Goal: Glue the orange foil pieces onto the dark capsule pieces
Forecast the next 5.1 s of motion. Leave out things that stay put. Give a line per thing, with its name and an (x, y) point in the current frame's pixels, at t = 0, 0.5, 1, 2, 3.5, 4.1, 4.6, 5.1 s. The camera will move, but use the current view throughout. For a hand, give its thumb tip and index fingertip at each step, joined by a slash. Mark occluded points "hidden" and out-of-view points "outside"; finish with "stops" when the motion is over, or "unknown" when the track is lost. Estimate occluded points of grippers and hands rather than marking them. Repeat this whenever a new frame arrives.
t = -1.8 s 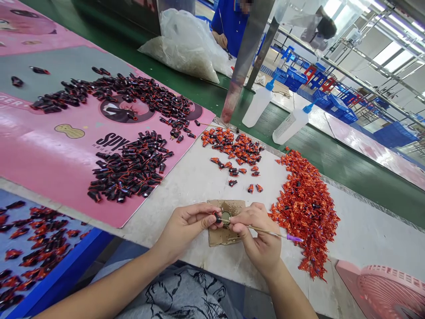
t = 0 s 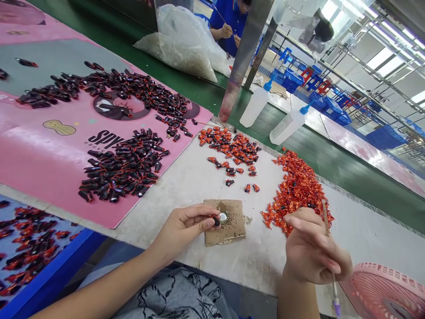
thin wooden glue stick with purple end: (331, 257) (276, 214) (268, 218) (245, 235) (233, 253) (242, 249) (250, 257) (261, 235)
dark capsule piece: (216, 221) (216, 222) (216, 221) (209, 236) (208, 238) (215, 233) (225, 244) (219, 165)
orange foil piece: hidden hidden (266, 217) (219, 224) (211, 237) (221, 234) (232, 241) (225, 164)
left hand: (222, 222)/(220, 215) (221, 225)/(219, 216) (222, 225)/(219, 216) (208, 234)/(214, 228) (203, 231)/(217, 236) (221, 226)/(218, 248) (227, 247)/(227, 257) (218, 168)/(215, 172)
right hand: (327, 258)/(310, 236) (268, 205)/(270, 211) (263, 207)/(261, 218) (215, 229)/(218, 218) (213, 239)/(205, 237) (220, 238)/(216, 233) (229, 249)/(232, 261) (241, 209)/(242, 216)

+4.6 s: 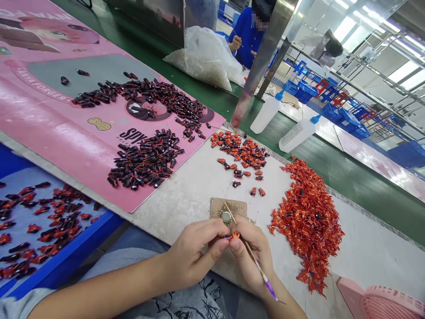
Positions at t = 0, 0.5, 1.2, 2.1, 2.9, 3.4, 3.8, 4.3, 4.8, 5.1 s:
thin wooden glue stick with purple end: (251, 253) (264, 236) (273, 230) (254, 225) (254, 226) (254, 224) (253, 221) (247, 219) (248, 214) (249, 211)
dark capsule piece: (228, 237) (227, 167) hidden hidden hidden hidden hidden hidden hidden hidden
orange foil piece: (235, 236) (233, 166) hidden hidden hidden hidden hidden hidden hidden hidden
dark capsule piece: hidden hidden hidden (203, 216) (222, 243) (241, 266) (230, 249) (213, 225) (210, 217) (214, 212)
left hand: (230, 240)/(229, 251) (226, 169)/(223, 173) (179, 151)/(185, 155) (211, 210)/(207, 212) (214, 211)/(211, 219) (231, 294)/(240, 289) (241, 283)/(243, 281) (219, 222)/(217, 228) (216, 211)/(218, 208) (220, 210)/(222, 202)
right hand: (232, 239)/(233, 256) (245, 208)/(246, 216) (283, 220)/(260, 197) (252, 211)/(236, 226) (237, 218)/(232, 220) (236, 215)/(231, 220) (234, 217)/(230, 223) (233, 214)/(231, 219) (236, 209)/(234, 217) (237, 209)/(234, 219)

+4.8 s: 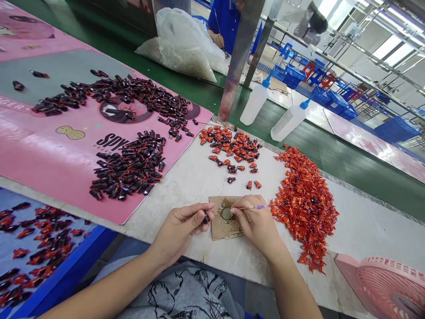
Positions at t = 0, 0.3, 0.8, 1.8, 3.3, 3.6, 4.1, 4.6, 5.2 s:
thin wooden glue stick with purple end: (246, 208) (247, 205) (263, 213) (258, 219) (299, 220) (327, 228) (280, 209) (281, 210) (255, 239)
dark capsule piece: (206, 218) (210, 212) (219, 218) (216, 218) (218, 219) (217, 220) (219, 221) (218, 223) (216, 220)
orange foil piece: hidden hidden hidden hidden hidden hidden hidden (275, 206) (227, 214)
left hand: (210, 212)/(214, 207) (215, 209)/(217, 200) (226, 218)/(224, 209) (223, 217)/(223, 209) (224, 221)/(225, 213) (224, 221)/(222, 213) (225, 224)/(222, 215) (225, 223)/(225, 216) (222, 216)/(228, 211)
right hand: (232, 205)/(232, 213) (234, 205)/(232, 215) (241, 211)/(235, 221) (231, 216)/(225, 226) (283, 212)/(267, 212) (318, 204)/(306, 214) (276, 201)/(273, 211) (277, 201)/(274, 209) (231, 218)/(224, 216)

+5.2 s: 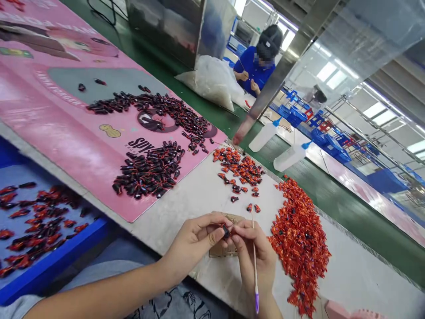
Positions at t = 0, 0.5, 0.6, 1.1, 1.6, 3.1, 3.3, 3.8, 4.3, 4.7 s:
thin wooden glue stick with purple end: (254, 259) (268, 260) (269, 263) (257, 265) (254, 269) (262, 263) (263, 263) (261, 263) (262, 267) (266, 273)
dark capsule piece: (226, 233) (240, 231) (242, 232) (239, 228) (236, 230) (239, 239) (240, 242) (236, 243) (247, 255) (250, 261)
orange foil piece: (232, 230) (246, 229) (247, 231) (241, 229) (238, 230) (244, 239) (245, 241) (241, 244) (243, 252) (247, 256)
left hand: (233, 231)/(235, 228) (244, 229)/(245, 224) (246, 232)/(247, 227) (247, 233)/(245, 226) (241, 229)/(240, 231) (247, 252)/(241, 240) (243, 241)/(235, 244) (239, 245)/(233, 249) (247, 251)/(234, 264) (252, 253)/(242, 267)
right hand: (234, 235)/(231, 232) (244, 236)/(249, 233) (243, 239)/(248, 234) (238, 240)/(239, 232) (237, 241)/(238, 233) (241, 245)/(242, 236) (242, 246)/(243, 239) (237, 251)/(239, 240) (237, 262)/(241, 252) (244, 259)/(244, 257)

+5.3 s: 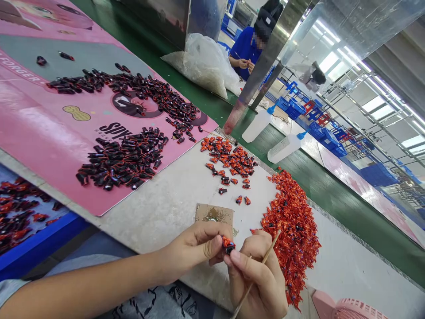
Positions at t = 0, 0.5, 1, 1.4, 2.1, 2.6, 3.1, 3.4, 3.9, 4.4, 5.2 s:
thin wooden glue stick with purple end: (254, 281) (269, 275) (271, 298) (280, 278) (257, 269) (259, 264) (269, 257) (267, 251) (261, 247) (239, 241) (232, 241)
dark capsule piece: (230, 248) (230, 253) (233, 259) (235, 260) (225, 249) (213, 195) (207, 168) stops
orange foil piece: (226, 242) (228, 248) (229, 253) (229, 253) (228, 247) (218, 197) (211, 168) stops
left hand: (227, 239)/(219, 260) (229, 249)/(219, 267) (233, 252)/(219, 270) (232, 252)/(223, 268) (214, 237)/(220, 243) (209, 192)/(213, 198) (202, 169)/(206, 173) (206, 170)/(199, 176) (152, 153)/(167, 162) (155, 163)/(155, 171) (193, 224)/(196, 214)
right hand: (234, 253)/(229, 256) (272, 274)/(245, 277) (288, 302)/(263, 313) (286, 285)/(262, 260) (230, 243)/(227, 251) (244, 233)/(240, 238) (256, 231)/(252, 240) (254, 226)/(250, 237) (255, 221)/(247, 205) (230, 229)/(222, 242) (223, 224)/(212, 228)

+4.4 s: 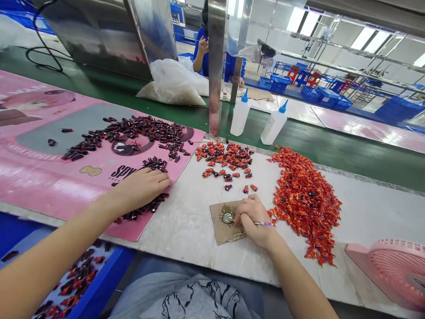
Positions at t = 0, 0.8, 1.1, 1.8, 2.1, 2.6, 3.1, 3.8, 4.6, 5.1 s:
thin wooden glue stick with purple end: (252, 222) (246, 224) (259, 219) (250, 219) (250, 215) (251, 216) (250, 215) (309, 214) (274, 213) (237, 229)
dark capsule piece: hidden (205, 221) (206, 214) (213, 217) stops
orange foil piece: hidden hidden hidden hidden hidden hidden hidden hidden (269, 208) (218, 217)
left hand: (161, 185)/(165, 192) (203, 220)/(205, 212) (206, 214)/(206, 208) (215, 217)/(214, 211) (215, 217)/(214, 210) (217, 220)/(215, 213) (217, 220)/(216, 215) (216, 218)/(216, 215) (216, 220)/(215, 217) (217, 224)/(214, 218)
right hand: (241, 215)/(238, 228) (234, 213)/(226, 220) (235, 207)/(230, 210) (224, 219)/(218, 226) (226, 216)/(221, 222) (227, 217)/(219, 220) (227, 215)/(218, 219) (291, 189)/(280, 198) (268, 210)/(265, 211) (216, 221)/(217, 220)

